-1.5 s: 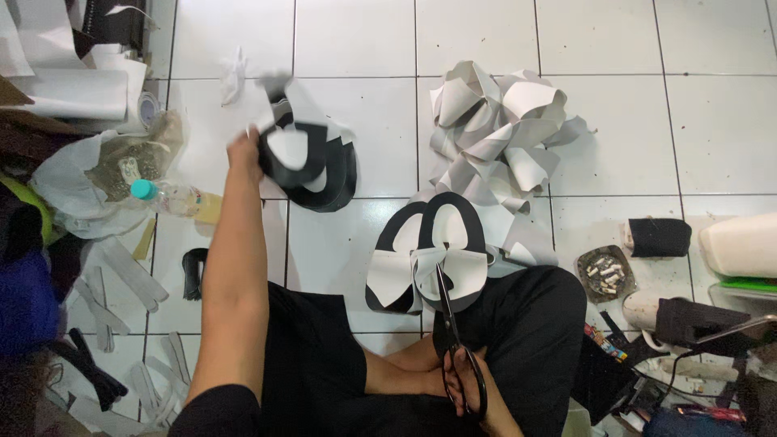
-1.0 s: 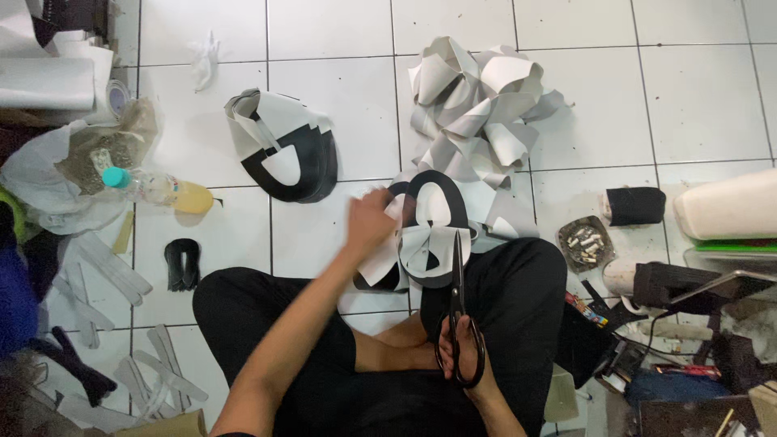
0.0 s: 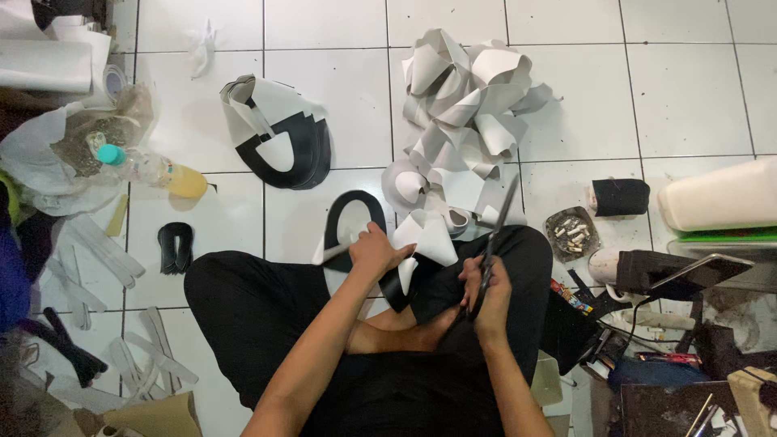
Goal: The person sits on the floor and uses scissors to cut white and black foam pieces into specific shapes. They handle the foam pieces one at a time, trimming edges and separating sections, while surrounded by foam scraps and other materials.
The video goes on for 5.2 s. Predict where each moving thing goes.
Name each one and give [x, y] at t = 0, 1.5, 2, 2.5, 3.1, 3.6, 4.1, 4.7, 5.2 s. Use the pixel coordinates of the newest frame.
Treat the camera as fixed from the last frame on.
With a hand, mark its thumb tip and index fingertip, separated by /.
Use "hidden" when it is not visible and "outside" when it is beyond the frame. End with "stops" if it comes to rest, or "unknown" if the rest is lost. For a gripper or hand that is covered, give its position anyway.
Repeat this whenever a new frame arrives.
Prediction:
large black scissors: [488, 257] [403, 304] [405, 299] [403, 298] [417, 305] [431, 321] [423, 322] [424, 315] [447, 270]
black and white shoe upper: [354, 231] [347, 204] [349, 210] [349, 202] [329, 192] [342, 225] [359, 236] [359, 231] [341, 242]
black and white shoe upper: [419, 252] [403, 208] stops
left hand: [416, 250]/[372, 240] [360, 214]/[357, 205] [365, 225]/[383, 220] [367, 219]/[375, 214] [344, 208]/[340, 194] [340, 253]/[335, 234] [362, 256]/[373, 233] [364, 248]/[368, 228] [370, 270]/[377, 245]
right hand: [470, 265]/[471, 271] [416, 315]/[390, 339] [425, 308]/[389, 335] [411, 315]/[393, 331] [423, 324]/[411, 344] [449, 366]/[436, 358] [443, 360]/[413, 349] [426, 342]/[425, 344] [417, 302]/[411, 311]

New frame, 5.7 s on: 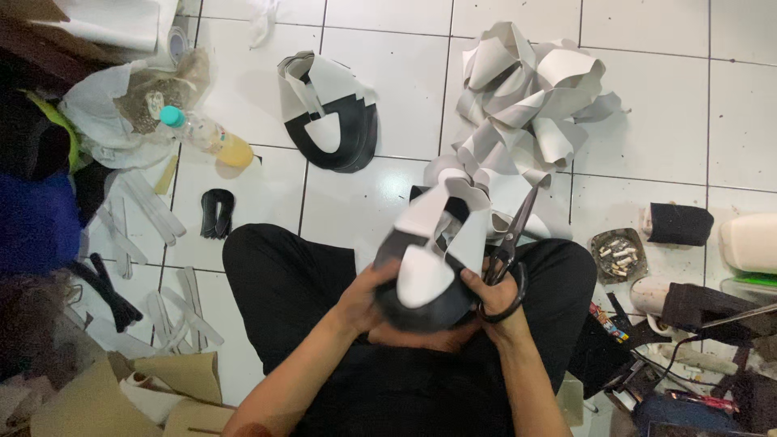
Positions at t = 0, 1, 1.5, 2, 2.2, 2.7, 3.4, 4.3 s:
large black scissors: [505, 255] [511, 287] [495, 289] [492, 253] [518, 247] [470, 344] [470, 337] [514, 258]
black and white shoe upper: [431, 261] [327, 119] stops
black and white shoe upper: [481, 230] [481, 230] [462, 219] [525, 289] [503, 291] [485, 264] [454, 249] [442, 284]
left hand: [398, 262]/[414, 252] [328, 153]/[297, 164] [407, 209]/[405, 199] [419, 249]/[418, 227] [423, 268]/[434, 249] [397, 254]/[400, 223] [395, 255]/[401, 223] [386, 267]/[418, 255]
right hand: [465, 273]/[473, 271] [475, 299]/[484, 311] [467, 307]/[473, 313] [470, 278]/[459, 275] [448, 268]/[481, 258] [496, 378]/[452, 375] [481, 375]/[467, 375] [469, 264]/[482, 267]

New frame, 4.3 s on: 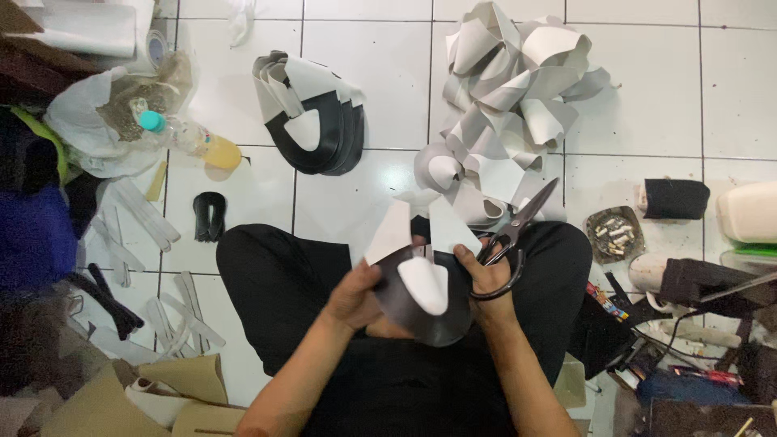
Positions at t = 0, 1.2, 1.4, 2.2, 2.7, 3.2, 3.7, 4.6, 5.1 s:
large black scissors: [505, 240] [497, 267] [495, 267] [486, 261] [457, 231] [525, 223] [449, 298] [443, 305] [450, 303]
black and white shoe upper: [420, 269] [297, 104] stops
white and grey shoe upper: [461, 182] [461, 182] [461, 179] [405, 224] [421, 239] [429, 271] [401, 227] [384, 222] [387, 232]
left hand: [375, 257]/[408, 243] [333, 151]/[313, 133] [470, 206]/[459, 186] [370, 183]/[393, 186] [401, 222]/[420, 209] [411, 255]/[431, 254] [381, 225]/[396, 213] [387, 237]/[390, 219] [373, 225]/[387, 209]
right hand: [460, 249]/[475, 252] [467, 273]/[469, 287] [465, 275]/[463, 292] [453, 283]/[469, 281] [416, 269]/[449, 243] [446, 249]/[473, 213] [460, 326]/[433, 317] [464, 338]/[441, 347] [453, 329]/[452, 341]

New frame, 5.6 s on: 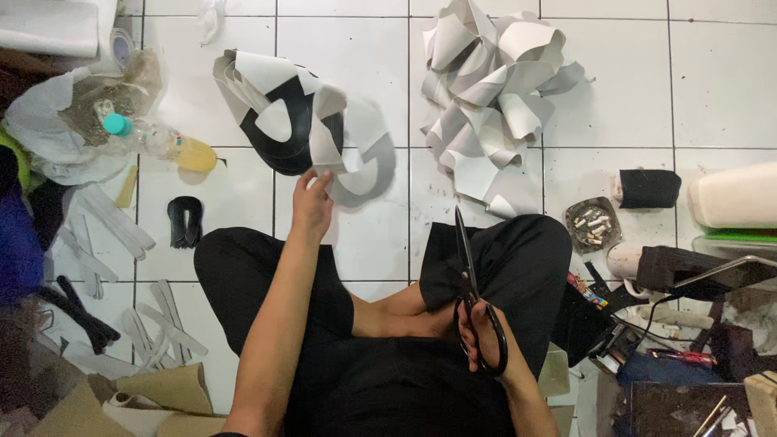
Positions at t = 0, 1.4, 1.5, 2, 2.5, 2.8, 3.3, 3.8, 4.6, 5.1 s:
large black scissors: [472, 295] [516, 251] [516, 252] [475, 281] [447, 295] [449, 292] [473, 278] [440, 312] [446, 329] [441, 319]
white and grey shoe upper: hidden [467, 247] [468, 251] [425, 246] [382, 253] [382, 253] [376, 243] [396, 244] [388, 230] [392, 247]
white and grey shoe upper: hidden [436, 190] [433, 202] [401, 185] [407, 171] stops
left hand: [332, 177]/[320, 171] [430, 267]/[417, 252] [447, 272]/[436, 257] [408, 235]/[410, 232] [387, 263]/[393, 245] [390, 263]/[394, 248] [372, 219]/[376, 219] [378, 233]/[390, 212] [384, 246]/[388, 229] [388, 245]/[388, 230]
right hand: [477, 311]/[457, 331] [458, 263]/[484, 253] [459, 267]/[480, 257] [456, 320]/[466, 305] [452, 325]/[465, 328] [455, 321]/[464, 324] [465, 313]/[474, 312] [467, 352]/[432, 351] [470, 352]/[438, 368] [458, 347]/[439, 358]

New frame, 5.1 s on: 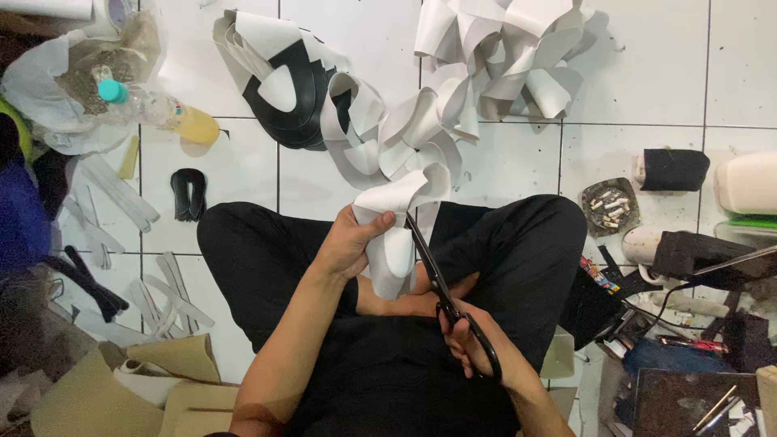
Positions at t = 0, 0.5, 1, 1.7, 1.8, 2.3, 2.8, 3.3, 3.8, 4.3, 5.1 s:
large black scissors: [446, 300] [461, 295] [470, 288] [462, 283] [459, 285] [460, 285] [486, 286] [494, 251] [478, 267] [462, 277] [461, 277]
white and grey shoe upper: [397, 225] [402, 246] [329, 74] [343, 62] [359, 57] [352, 125] stops
white and grey shoe upper: [416, 136] [416, 136] [416, 136] [416, 136] [416, 136] [416, 136] [421, 151] [427, 191] [408, 210] [397, 211] [402, 220]
bunch of white shoe uppers: [500, 58] [500, 58] [500, 58] [500, 58] [500, 58] [500, 58] [500, 58] [503, 77] [503, 84] stops
left hand: [393, 222]/[393, 206] [394, 227]/[401, 215] [332, 91]/[340, 70] [343, 62]/[323, 42] [344, 47]/[319, 22] [321, 145]/[292, 141] [444, 144]/[424, 128] [457, 188]/[449, 182] [425, 213]/[427, 211] [412, 223]/[416, 219] [413, 225]/[414, 220]
right hand: [462, 329]/[442, 338] [464, 317]/[464, 333] [471, 304]/[466, 325] [461, 299]/[455, 319] [457, 306]/[452, 317] [458, 301]/[453, 318] [488, 301]/[471, 315] [484, 272]/[483, 286] [470, 291]/[470, 303] [463, 300]/[460, 300] [460, 311]/[466, 296]

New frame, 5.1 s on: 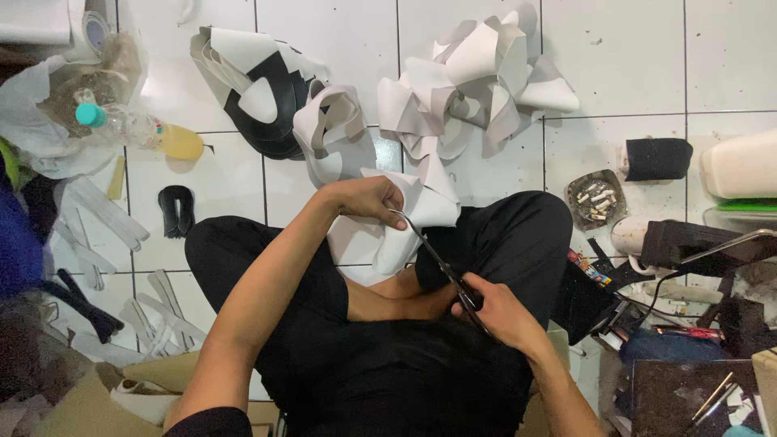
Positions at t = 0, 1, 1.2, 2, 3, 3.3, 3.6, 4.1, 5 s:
large black scissors: [452, 277] [464, 303] [451, 310] [446, 313] [513, 201] [540, 178] [552, 163] [531, 149] [491, 228]
white and grey shoe upper: [376, 225] [382, 199] [389, 224] [388, 224] [393, 215] [414, 203] [412, 188] [405, 177] [274, 140]
left hand: [400, 227]/[402, 222] [373, 207]/[385, 187] [384, 227]/[393, 205] [389, 226]/[391, 217] [320, 186]/[371, 175] [368, 210]/[396, 172] [368, 201]/[381, 151] [368, 199]/[377, 151] [266, 159]/[250, 116]
right hand: [451, 311]/[458, 295] [488, 349]/[448, 332] [485, 359]/[442, 346] [468, 349]/[437, 349] [468, 210]/[478, 205] [481, 192]/[504, 184] [488, 180]/[515, 169] [475, 181]/[499, 167] [465, 242]/[472, 243]

